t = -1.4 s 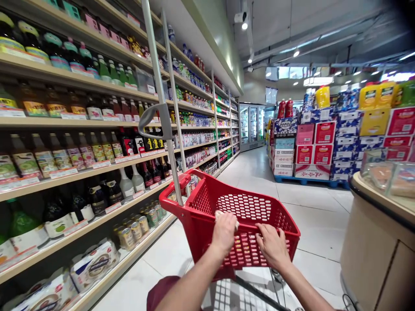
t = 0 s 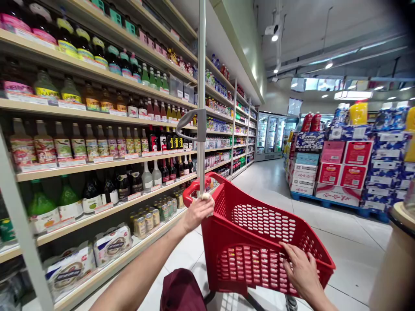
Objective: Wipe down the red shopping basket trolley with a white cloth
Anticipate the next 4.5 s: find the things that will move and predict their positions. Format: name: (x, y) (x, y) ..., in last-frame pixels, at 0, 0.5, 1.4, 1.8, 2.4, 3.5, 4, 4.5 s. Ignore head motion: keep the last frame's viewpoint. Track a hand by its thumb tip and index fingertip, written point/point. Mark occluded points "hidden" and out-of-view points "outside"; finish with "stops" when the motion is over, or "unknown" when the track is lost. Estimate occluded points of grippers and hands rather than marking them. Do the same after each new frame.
red shopping basket trolley: (254, 242) (251, 237) (255, 236) (255, 233) stops
white cloth: (206, 198) (210, 225) (243, 226) (254, 224) (312, 252) (343, 262) (297, 242) (334, 264)
left hand: (209, 203)/(217, 202) (211, 241)/(218, 239) (244, 239)/(251, 238) (249, 230)/(252, 213) (240, 235)/(249, 223) (246, 241)/(252, 225) unknown
right hand: (288, 259)/(281, 244) (236, 235)/(228, 222) (264, 232)/(259, 221) (260, 229)/(257, 218) (299, 253)/(293, 239) (338, 269)/(330, 251) (311, 258)/(300, 238) (341, 285)/(333, 268)

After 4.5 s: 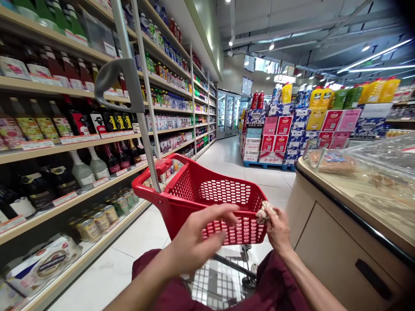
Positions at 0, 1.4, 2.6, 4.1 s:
white cloth: (263, 213) (209, 215) (181, 212) (261, 208)
left hand: (210, 227)/(217, 212) (183, 235)/(192, 219) (181, 211)/(182, 204) (201, 218)/(205, 203)
right hand: (267, 225)/(263, 215) (214, 227)/(207, 220) (190, 215)/(186, 203) (260, 216)/(253, 203)

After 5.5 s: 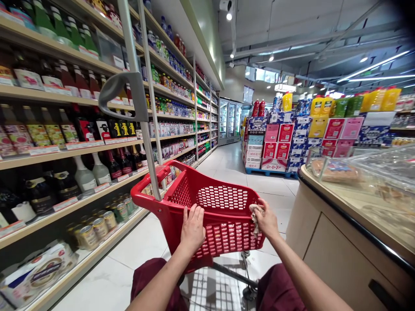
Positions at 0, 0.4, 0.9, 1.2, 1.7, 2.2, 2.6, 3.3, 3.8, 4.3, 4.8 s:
red shopping basket trolley: (206, 214) (207, 216) (204, 215) (204, 214) (205, 215) (205, 216) (205, 216) (206, 217) (203, 222) stops
white cloth: (255, 214) (265, 223) (250, 219) (253, 223) (252, 217) (239, 217) (241, 222) (239, 218) (191, 215) (154, 212) (141, 156)
left hand: (201, 224)/(205, 209) (202, 227)/(205, 211) (201, 225)/(203, 210) (199, 225)/(203, 211) (201, 226)/(204, 212) (200, 226)/(203, 211) (198, 227)/(203, 211) (201, 230)/(204, 211) (172, 225)/(180, 208) (139, 220)/(148, 198) (134, 223)/(147, 200)
right hand: (257, 209)/(255, 202) (267, 226)/(259, 215) (254, 222)/(252, 211) (254, 227)/(251, 215) (248, 219)/(243, 213) (245, 221)/(239, 213) (251, 226)/(245, 213) (240, 225)/(236, 211) (199, 222)/(192, 208) (166, 217)/(157, 204) (149, 179)/(132, 172)

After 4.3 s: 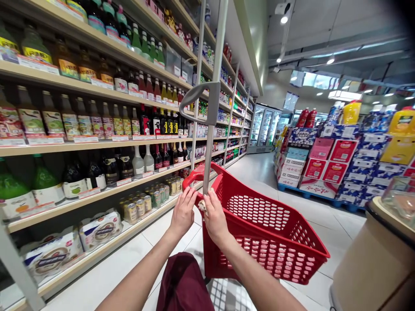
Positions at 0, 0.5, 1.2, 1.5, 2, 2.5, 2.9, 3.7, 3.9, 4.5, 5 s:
red shopping basket trolley: (252, 230) (249, 228) (252, 230) (256, 227) (254, 227) (248, 220) (247, 220) (244, 222) (244, 221) (246, 221) (247, 218)
white cloth: (203, 205) (205, 151) (208, 235) (215, 210) (229, 240) (264, 222) (280, 229) (314, 260) (319, 248) (288, 267) (270, 227)
left hand: (189, 208)/(199, 191) (184, 209)/(197, 192) (184, 209)/(197, 193) (186, 209)/(198, 190) (207, 224)/(219, 207) (242, 247)/(252, 234) (261, 254)/(269, 241) (290, 271)/(300, 258) (287, 270)/(298, 256) (263, 253)/(274, 237) (247, 246)/(257, 230)
right hand: (212, 212)/(208, 198) (208, 173)/(196, 164) (211, 246)/(201, 238) (217, 228)/(208, 218) (234, 245)/(225, 235) (269, 248)/(264, 234) (286, 259)/(280, 244) (318, 278)/(308, 256) (323, 275)/(316, 252) (292, 270)/(286, 253) (274, 252)/(268, 237)

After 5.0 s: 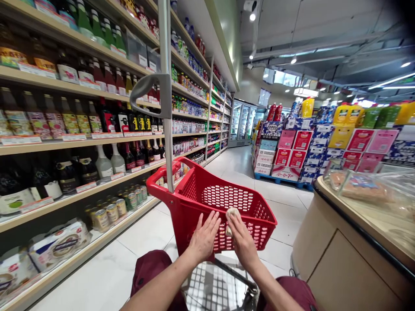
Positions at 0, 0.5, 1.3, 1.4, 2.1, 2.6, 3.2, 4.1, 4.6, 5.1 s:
red shopping basket trolley: (213, 212) (213, 216) (213, 217) (212, 215) (209, 215) (204, 214) (211, 207) stops
white cloth: (231, 217) (217, 228) (192, 221) (183, 205) (170, 191) (165, 158) (216, 198) (262, 214) (257, 213) (224, 206)
left hand: (212, 238)/(221, 222) (200, 236)/(206, 218) (174, 231)/(180, 212) (169, 230)/(175, 211) (150, 216)/(153, 196) (153, 185)/(152, 165) (176, 203)/(184, 189) (190, 214)/(196, 196) (201, 219)/(204, 200) (201, 219)/(205, 201)
right hand: (235, 239)/(229, 226) (219, 239)/(209, 229) (191, 229)/(181, 220) (184, 226)/(175, 216) (167, 211)/(160, 204) (170, 170)/(158, 163) (219, 207)/(211, 198) (257, 218)/(251, 208) (258, 220)/(253, 209) (229, 215)/(223, 204)

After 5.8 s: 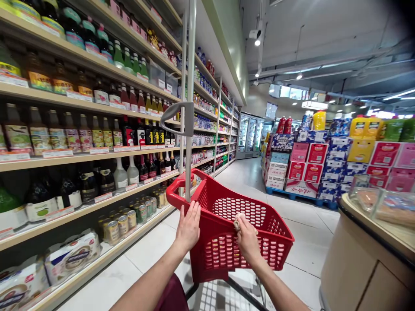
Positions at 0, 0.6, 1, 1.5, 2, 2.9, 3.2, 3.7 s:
red shopping basket trolley: (230, 225) (229, 225) (231, 226) (235, 226) (242, 225) (254, 225) (260, 226) (255, 226)
white cloth: (239, 221) (268, 225) (196, 206) (208, 201) (239, 163) (294, 207) (286, 205) (283, 203)
left hand: (195, 225)/(200, 207) (195, 225)/(201, 208) (178, 209)/(181, 194) (188, 210)/(192, 199) (228, 226)/(231, 216) (250, 209)/(248, 198) (238, 215)/(241, 198) (227, 218)/(232, 198)
right hand: (238, 229)/(231, 215) (265, 232)/(261, 221) (197, 213)/(192, 199) (210, 221)/(201, 210) (241, 176)/(231, 165) (288, 208)/(281, 203) (280, 207)/(274, 198) (277, 207)/(272, 197)

